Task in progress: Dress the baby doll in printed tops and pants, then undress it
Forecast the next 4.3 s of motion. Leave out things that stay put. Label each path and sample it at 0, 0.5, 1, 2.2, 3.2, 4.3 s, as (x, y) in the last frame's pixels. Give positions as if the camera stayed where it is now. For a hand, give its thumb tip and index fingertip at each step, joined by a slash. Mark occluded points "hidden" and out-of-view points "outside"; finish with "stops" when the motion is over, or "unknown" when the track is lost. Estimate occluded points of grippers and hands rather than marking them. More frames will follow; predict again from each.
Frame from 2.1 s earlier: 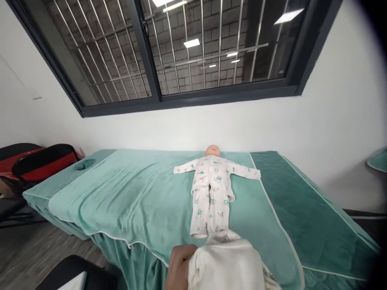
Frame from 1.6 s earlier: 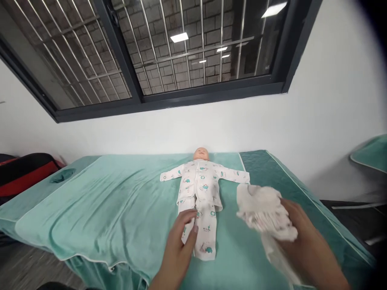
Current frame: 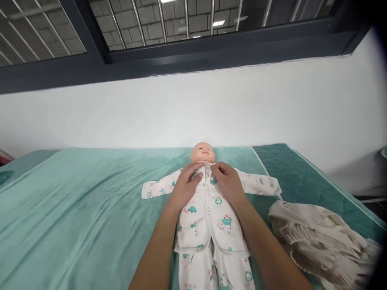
white baby top with teal print: (207, 201) (209, 206) (211, 206) (210, 201) (211, 203) (181, 204)
left hand: (200, 174)/(206, 164) (208, 186)/(209, 186) (208, 186)/(209, 185) (188, 175)/(192, 177) (210, 204)/(211, 205) (187, 176)/(187, 173)
right hand: (213, 166)/(217, 176) (205, 196)/(219, 199) (215, 187)/(221, 195) (223, 181)/(224, 184) (219, 206)/(221, 212) (230, 177)/(224, 170)

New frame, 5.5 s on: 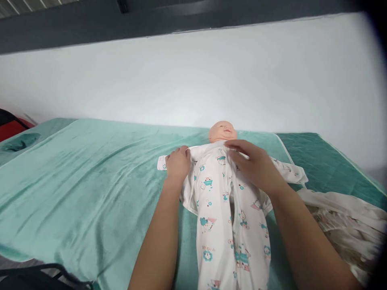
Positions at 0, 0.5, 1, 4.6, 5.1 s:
baby doll: (225, 171) (228, 174) (243, 175) (230, 166) (230, 166)
white baby top with teal print: (190, 181) (193, 181) (200, 176) (185, 184) (185, 184)
left hand: (188, 150)/(188, 150) (185, 150)/(189, 149) (176, 152)/(184, 147) unknown
right hand: (233, 151)/(226, 143) (196, 159)/(193, 153) (218, 141)/(213, 135) unknown

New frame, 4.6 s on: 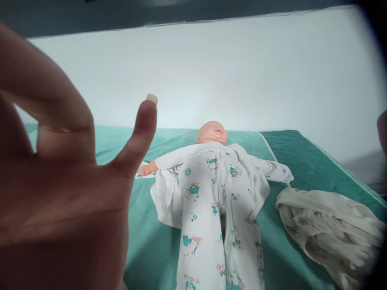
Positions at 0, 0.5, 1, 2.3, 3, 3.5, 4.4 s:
baby doll: (216, 171) (216, 171) (216, 171) (193, 164) (186, 164) (198, 165) (205, 169)
white baby top with teal print: (171, 192) (171, 192) (171, 192) (239, 175) (237, 173) (260, 189) (260, 189)
white baby pants with teal print: (221, 226) (221, 226) (221, 226) (221, 226) (221, 226) (221, 226) (213, 257)

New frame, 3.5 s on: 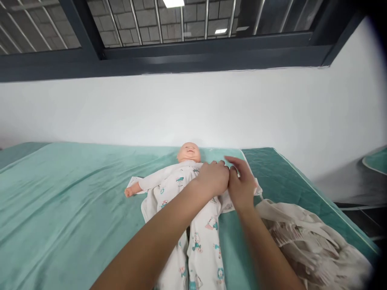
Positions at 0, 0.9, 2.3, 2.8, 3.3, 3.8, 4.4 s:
white baby pants with teal print: (197, 238) (187, 261) (192, 264) (189, 280) (193, 283) outside outside
left hand: (223, 178)/(223, 175) (180, 193)/(171, 199) (171, 204)/(173, 203) (166, 227)/(168, 226) (162, 277)/(159, 284) outside/(165, 282) unknown
right hand: (236, 169)/(230, 159) (204, 189)/(210, 200) (212, 205)/(213, 207) (208, 233)/(211, 238) (209, 254)/(210, 249) outside unknown

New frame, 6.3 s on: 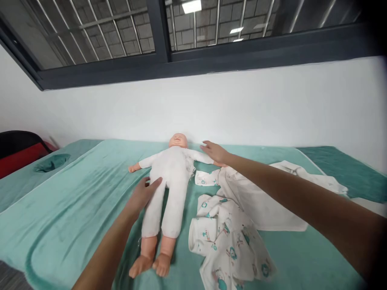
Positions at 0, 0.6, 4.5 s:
white baby top with teal print: (263, 203) (305, 217) hidden
white baby pants with teal print: (229, 240) (265, 271) hidden
left hand: (159, 180)/(156, 177) (248, 219)/(260, 214) unknown
right hand: (201, 147)/(203, 145) (297, 200)/(285, 201) outside

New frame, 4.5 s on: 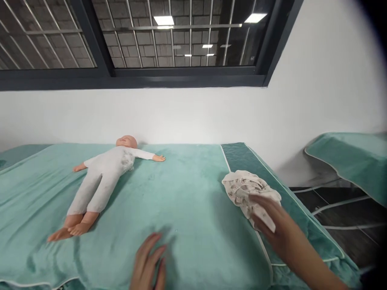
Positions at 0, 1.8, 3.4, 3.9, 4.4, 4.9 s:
cream baby top: (247, 189) (204, 189) (208, 201) (183, 208) (175, 203) (191, 201)
cream baby pants: (255, 203) (213, 207) (282, 215) hidden hidden hidden
right hand: (252, 219)/(245, 202) (210, 182)/(210, 184) (250, 197)/(246, 178) (186, 157)/(201, 154) (193, 174)/(193, 172) (243, 171)/(230, 168)

